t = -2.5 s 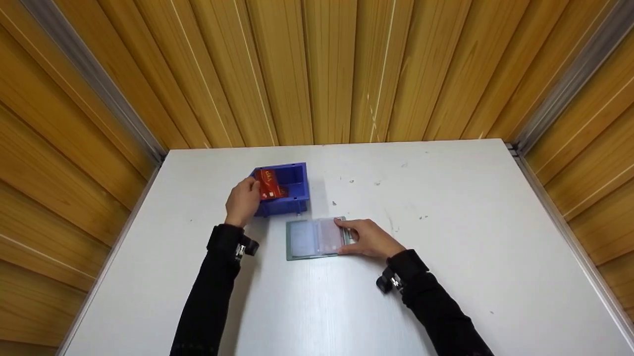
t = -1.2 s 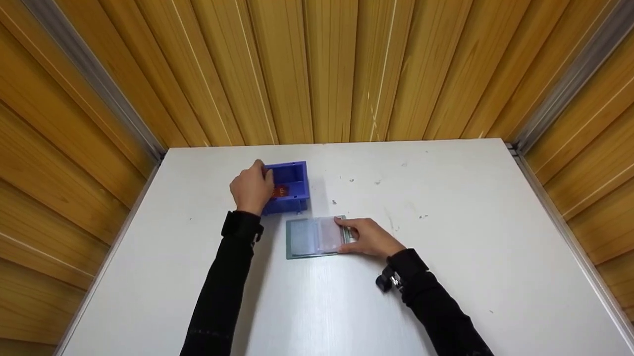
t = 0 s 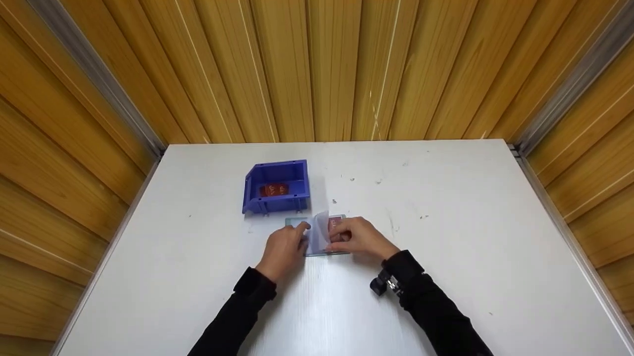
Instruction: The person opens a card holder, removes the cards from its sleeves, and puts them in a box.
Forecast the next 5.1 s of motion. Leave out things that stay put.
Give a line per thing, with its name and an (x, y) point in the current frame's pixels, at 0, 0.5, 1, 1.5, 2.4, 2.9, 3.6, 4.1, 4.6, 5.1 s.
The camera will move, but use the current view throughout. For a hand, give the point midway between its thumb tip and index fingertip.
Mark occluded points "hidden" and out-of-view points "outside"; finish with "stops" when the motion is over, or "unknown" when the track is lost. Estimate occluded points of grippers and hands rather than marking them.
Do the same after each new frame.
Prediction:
red VIP card: (334, 230) (334, 230) (334, 230) (334, 230) (334, 230) (331, 233) (311, 232) (291, 189) (268, 183) (272, 190)
left hand: (313, 238) (312, 233) (307, 238) (326, 237) (328, 235) (328, 237) (307, 235) (286, 195) (262, 190) (264, 195)
right hand: (332, 248) (325, 242) (340, 237) stops

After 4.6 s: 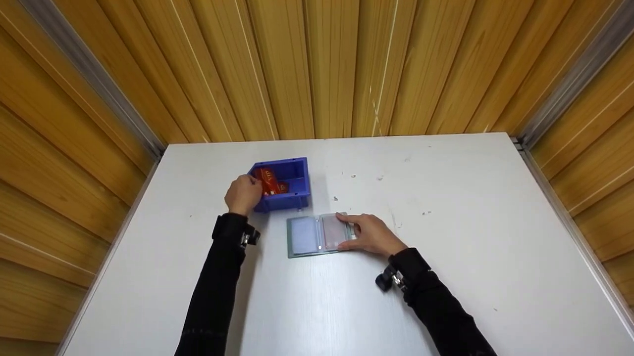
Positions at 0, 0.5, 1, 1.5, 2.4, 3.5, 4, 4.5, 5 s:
left hand: (263, 189) (264, 194) (266, 193) (280, 188) (313, 240) (313, 230) (311, 230) (311, 235) (313, 236)
right hand: (342, 235) (341, 235) (342, 235) (341, 235) (341, 234) (332, 238) (325, 242) (339, 238) (345, 235)

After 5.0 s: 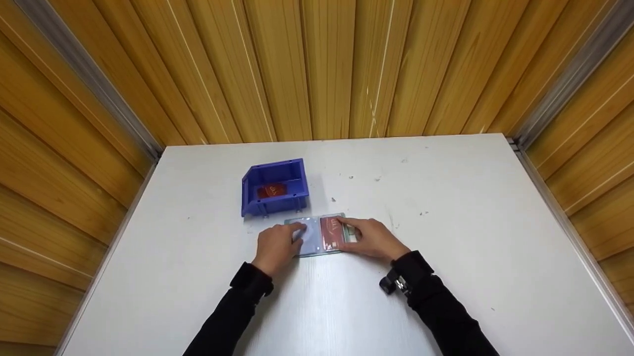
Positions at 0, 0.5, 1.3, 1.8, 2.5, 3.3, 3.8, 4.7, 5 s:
red VIP card: (332, 233) (332, 233) (332, 233) (332, 233) (322, 234) (308, 228) (282, 182) (268, 186) (271, 187)
left hand: (311, 237) (327, 233) (327, 235) (328, 236) (319, 237) (304, 231) (279, 186) (264, 188) (266, 192)

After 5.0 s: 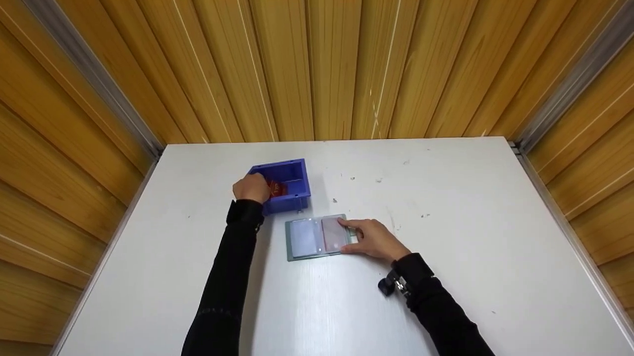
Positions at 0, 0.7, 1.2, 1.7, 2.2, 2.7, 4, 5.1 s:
left hand: (268, 192) (273, 192) (282, 178) (315, 223) (316, 241) (314, 221) (319, 237) (332, 240)
right hand: (345, 238) (345, 238) (345, 239) (344, 239) (345, 245) (331, 240) (345, 237) (345, 237)

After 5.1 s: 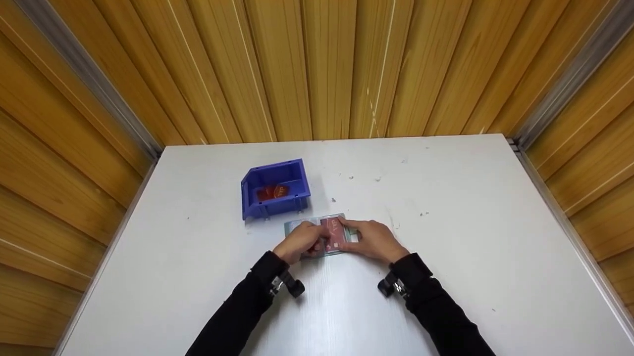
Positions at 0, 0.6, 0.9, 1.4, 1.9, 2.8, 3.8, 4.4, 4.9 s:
red VIP card: (333, 233) (333, 233) (333, 233) (333, 234) (332, 234) (314, 234) (271, 185) (279, 188) (283, 190)
left hand: (330, 240) (327, 225) (327, 224) (328, 236) (329, 242) (311, 239) (268, 189) (274, 192) (278, 184)

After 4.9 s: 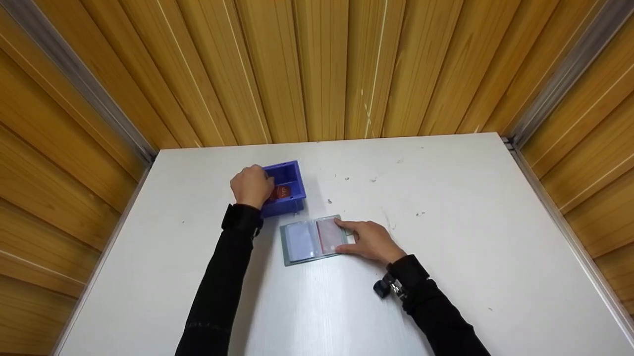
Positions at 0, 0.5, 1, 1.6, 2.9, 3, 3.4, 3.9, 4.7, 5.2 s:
left hand: (273, 186) (306, 231) (304, 249) (305, 220) (324, 236) stops
right hand: (340, 239) (341, 238) (341, 248) (327, 244) (342, 238) stops

